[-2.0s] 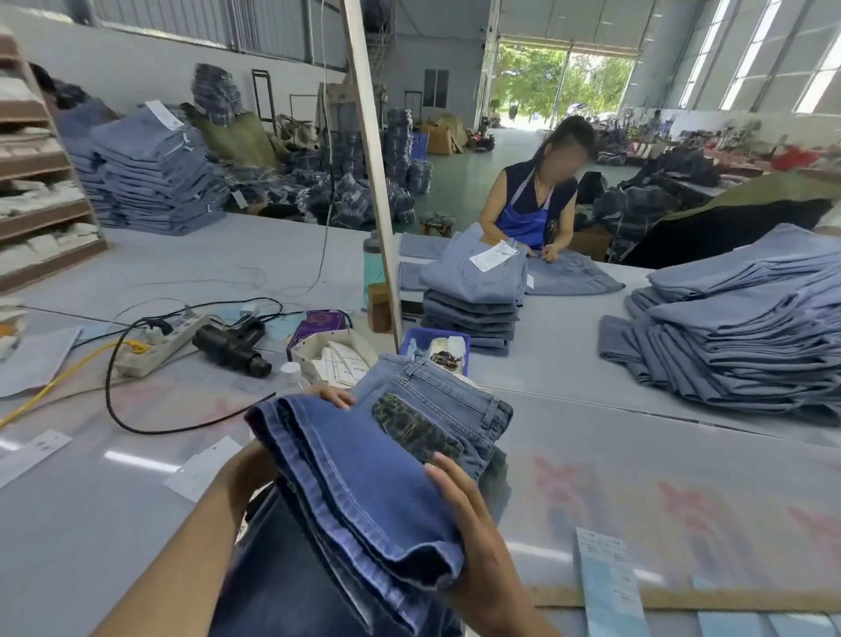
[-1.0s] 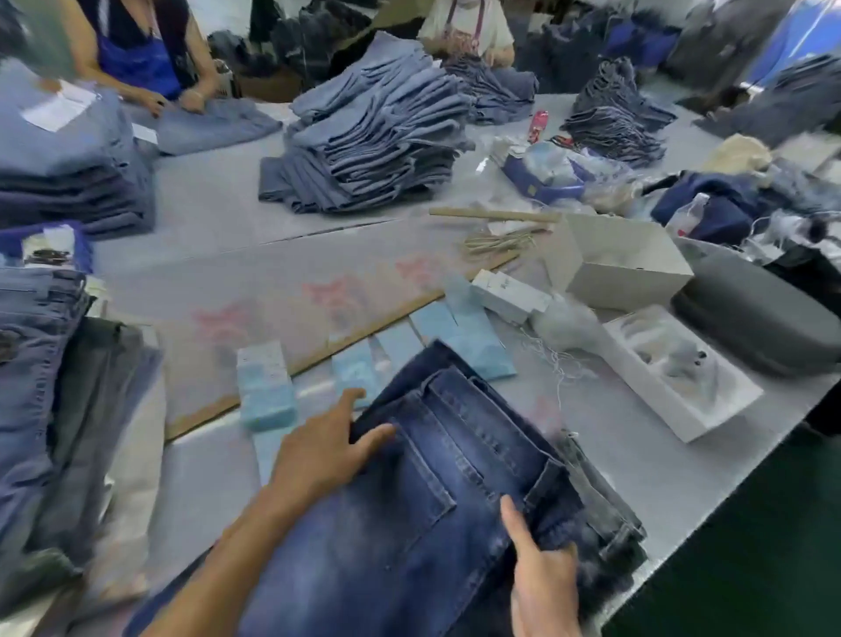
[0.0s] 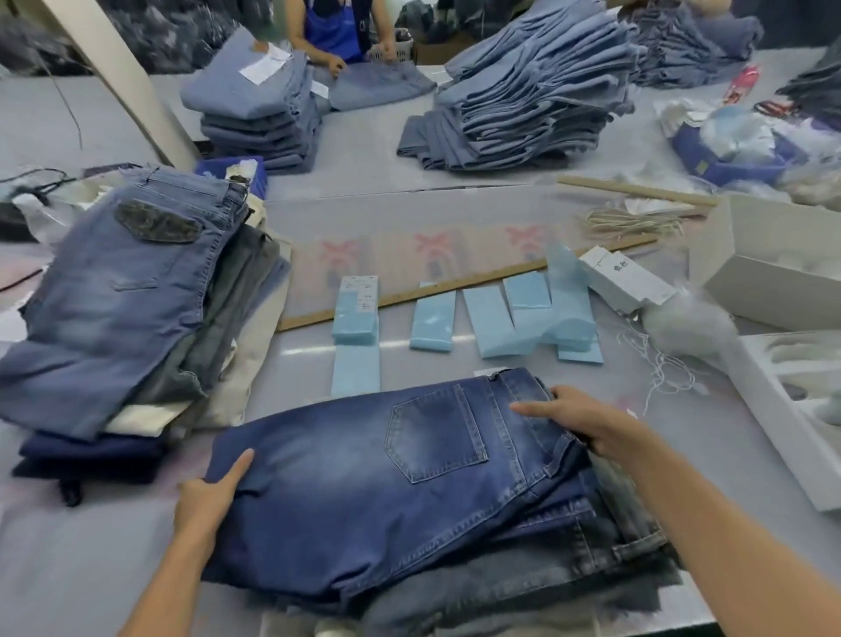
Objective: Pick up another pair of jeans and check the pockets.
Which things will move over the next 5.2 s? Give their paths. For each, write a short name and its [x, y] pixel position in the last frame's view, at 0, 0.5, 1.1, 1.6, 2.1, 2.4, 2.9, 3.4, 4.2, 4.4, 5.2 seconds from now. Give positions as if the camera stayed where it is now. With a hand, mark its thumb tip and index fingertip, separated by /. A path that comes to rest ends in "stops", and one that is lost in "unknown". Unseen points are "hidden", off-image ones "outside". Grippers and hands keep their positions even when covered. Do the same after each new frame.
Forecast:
dark blue jeans: [388, 486] [472, 502] [459, 515] [466, 503] [477, 486] [492, 476] [488, 478] [529, 497] [514, 502] [485, 488] [499, 509]
left hand: [255, 456]/[224, 488] [296, 482]/[286, 482] [309, 492]/[286, 496] [412, 482]/[389, 474] [432, 458]/[418, 445] [480, 440]/[476, 422] [473, 436]/[469, 419] [665, 418]/[662, 400] [602, 445]/[573, 469] [618, 491]/[653, 490] [609, 477]/[607, 479]
right hand: [506, 407]/[532, 411] [652, 475]/[659, 439] [567, 449]/[582, 408] [594, 443]/[605, 408] [653, 450]/[655, 444] [593, 401]/[598, 375] [639, 443]/[639, 417] [613, 526]/[600, 508] [725, 570]/[698, 532] [709, 580]/[713, 565] [673, 502]/[656, 475]

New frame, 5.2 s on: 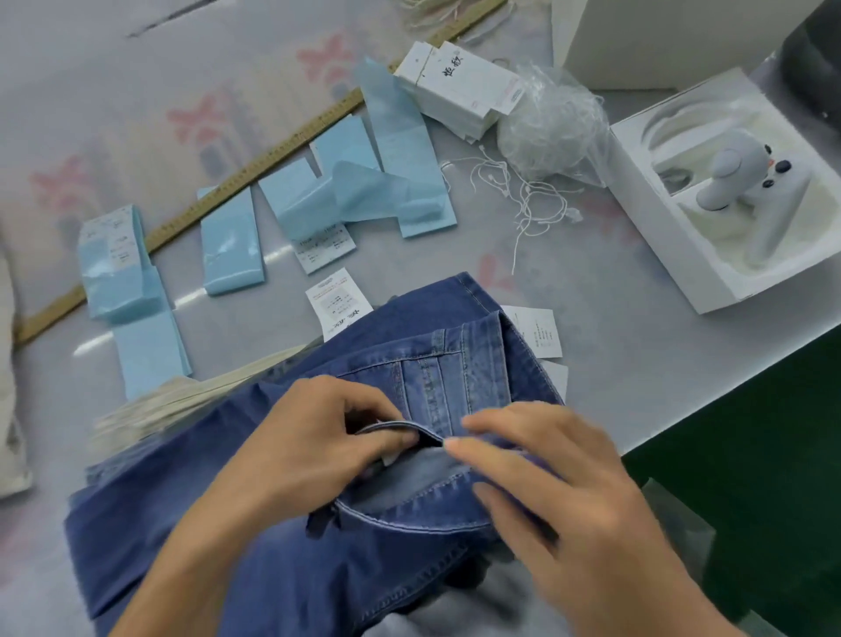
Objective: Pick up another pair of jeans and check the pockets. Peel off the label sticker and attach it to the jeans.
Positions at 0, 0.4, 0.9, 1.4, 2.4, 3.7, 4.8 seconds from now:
dark blue jeans: [309, 512] [305, 518] [311, 525] [294, 462] [284, 503] [318, 396] [318, 396]
left hand: [418, 438]/[415, 443] [417, 423]/[425, 414] [419, 442]/[409, 397] [419, 489]/[447, 468] [411, 408]/[404, 356] [261, 315]/[269, 317] [214, 256]/[202, 237]
right hand: [484, 465]/[456, 440] [437, 488]/[420, 440] [466, 468]/[471, 483] [490, 490]/[497, 503] [474, 413]/[467, 354] [322, 302]/[325, 261] [319, 244]/[292, 187]

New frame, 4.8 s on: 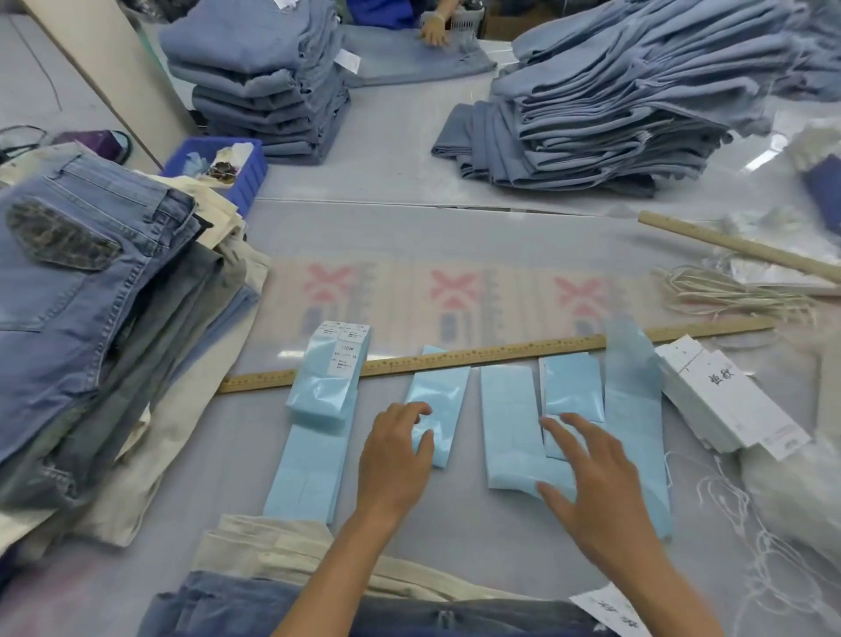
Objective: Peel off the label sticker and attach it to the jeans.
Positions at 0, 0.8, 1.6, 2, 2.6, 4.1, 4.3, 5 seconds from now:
left hand: [428, 430]/[429, 407] [424, 431]/[413, 409] [422, 353]/[424, 356] [416, 373]/[423, 365] [513, 439]/[514, 378] [508, 361]/[499, 350] [507, 358]/[498, 351] [501, 347]/[492, 336]
right hand: [539, 488]/[543, 421] [431, 470]/[438, 433] [472, 355]/[460, 361] [489, 361]/[473, 360] [567, 420]/[548, 400] [532, 375]/[533, 372] [532, 369]/[533, 366] [533, 361]/[527, 360]

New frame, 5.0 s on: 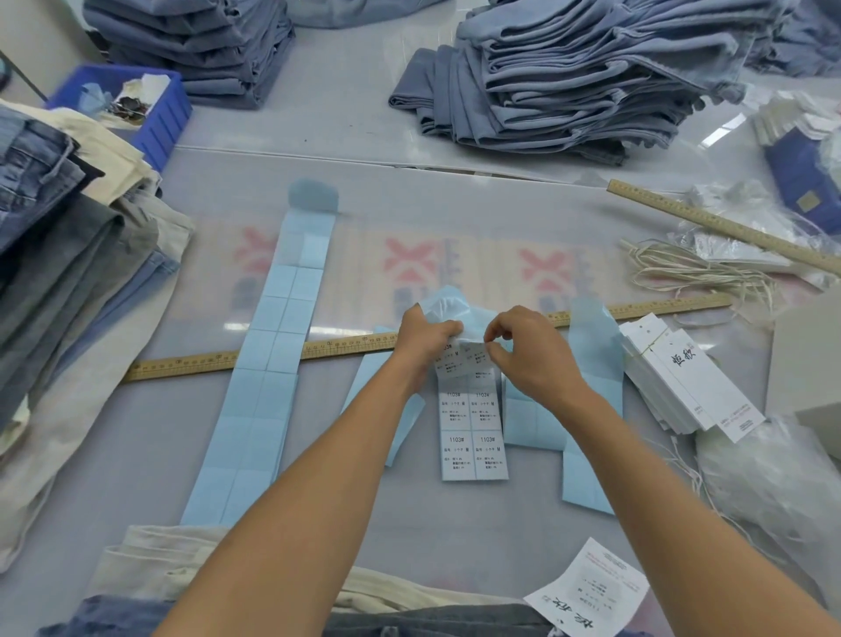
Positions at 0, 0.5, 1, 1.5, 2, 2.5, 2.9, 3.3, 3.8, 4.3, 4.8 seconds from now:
blue strip of white labels: [469, 401] [471, 395] [479, 415] [477, 418] [485, 414] [501, 420] [545, 364] [555, 339] [505, 355] [474, 376] [463, 381]
white label sticker: [480, 357] [555, 403] [568, 295] [525, 300] [510, 350] [598, 313] [763, 46] outside [631, 35] [513, 150] [551, 301]
left hand: [458, 326]/[449, 314] [477, 316]/[471, 313] [462, 407]/[459, 393] [453, 425]/[459, 401] [454, 404]/[435, 379] [469, 398]/[470, 389] [481, 439]/[456, 392] [496, 481]/[504, 452] [474, 457]/[480, 457] [465, 466]/[457, 463] [478, 462]/[475, 459]
right hand: [492, 343]/[486, 341] [578, 433]/[584, 422] [498, 406]/[554, 321] [491, 423]/[531, 336] [501, 459]/[520, 378] [554, 409]/[616, 343] [645, 241]/[763, 120] [672, 152]/outside [598, 202]/[663, 78] [521, 239]/[528, 166] [512, 383]/[555, 326]

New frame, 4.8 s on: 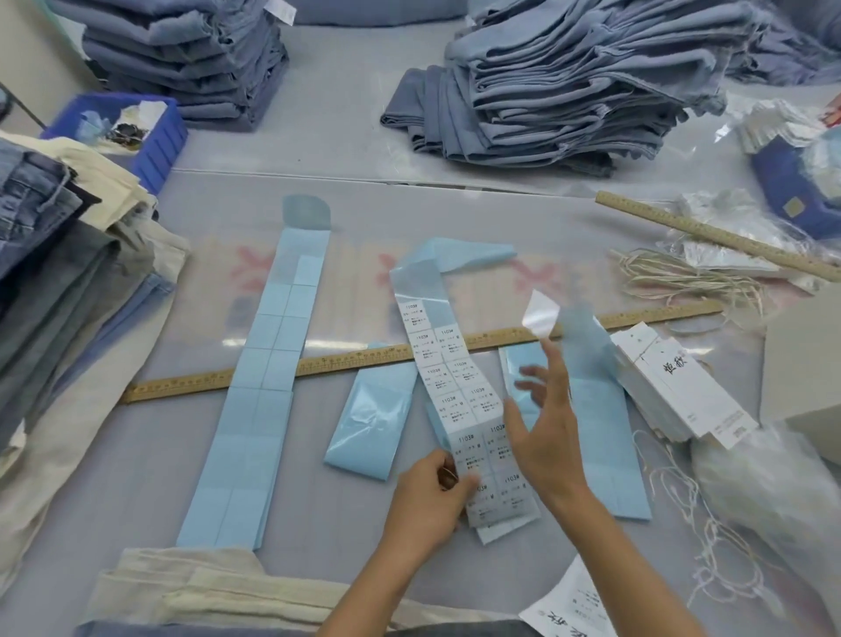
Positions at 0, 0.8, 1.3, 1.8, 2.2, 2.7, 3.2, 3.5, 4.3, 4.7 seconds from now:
blue strip of white labels: [457, 394] [530, 398] [512, 402] [481, 408] [461, 400] [474, 387] [472, 392] [469, 394] [472, 386] [471, 380]
white label sticker: [540, 314] [640, 383] [561, 386] [519, 392] [491, 404] [501, 409] [495, 406] [469, 419] [444, 346] [444, 349]
long wooden ruler: [407, 352] [407, 352] [407, 352] [407, 352] [407, 352] [407, 352] [407, 352] [431, 348] [430, 320] [436, 292]
left hand: [474, 476]/[470, 473] [504, 503]/[487, 422] [468, 487]/[472, 442] [471, 508]/[450, 434] [473, 557]/[458, 494] [436, 554]/[443, 494] [453, 491]/[458, 472] [386, 361]/[389, 336] [389, 334]/[396, 326] [391, 307]/[402, 302]
right hand: [505, 396]/[545, 339] [568, 471]/[633, 409] [529, 486]/[566, 409] [505, 495]/[532, 418] [497, 496]/[503, 425] [497, 496]/[509, 437] [494, 490]/[507, 424] [469, 501]/[482, 439] [444, 411]/[458, 359] [442, 412]/[455, 363]

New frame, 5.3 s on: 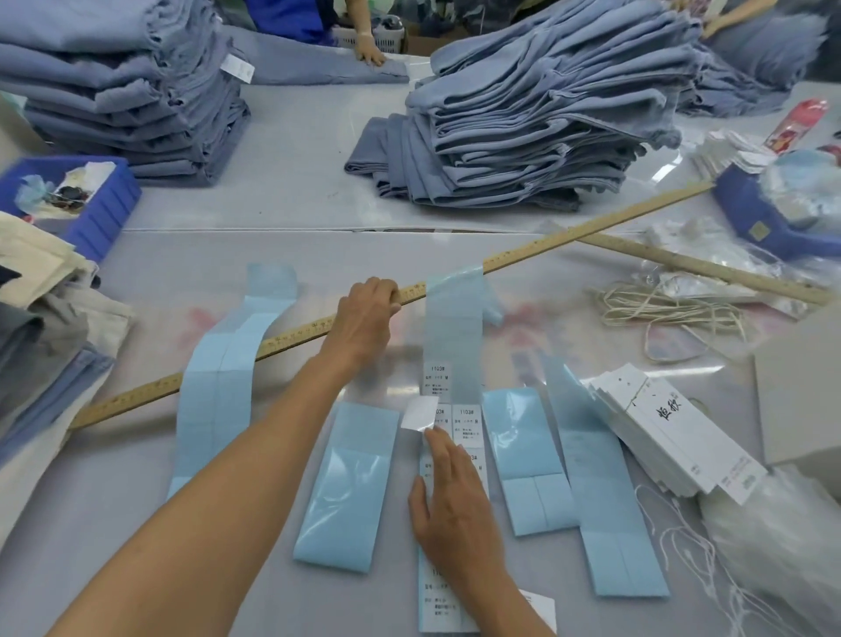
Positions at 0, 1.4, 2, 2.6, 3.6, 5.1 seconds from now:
blue strip of white labels: [453, 440] [455, 454] [453, 464] [454, 468] [448, 493] [448, 493]
white label sticker: [419, 414] [417, 422] [418, 422] [418, 424] [463, 401] outside
long wooden ruler: [410, 293] [392, 362] [431, 362] [453, 383] stops
long blue label backing strip: [217, 381] [217, 381] [217, 381] [187, 508] [207, 500] [207, 500]
left hand: [390, 299]/[390, 298] [362, 372]/[375, 364] [395, 369]/[403, 358] [217, 376]/[218, 365] outside/[457, 602] outside/[707, 624]
right hand: [419, 483]/[431, 430] [418, 491]/[431, 438] [420, 488]/[431, 438] [420, 489]/[431, 438] [461, 455]/[462, 427] outside

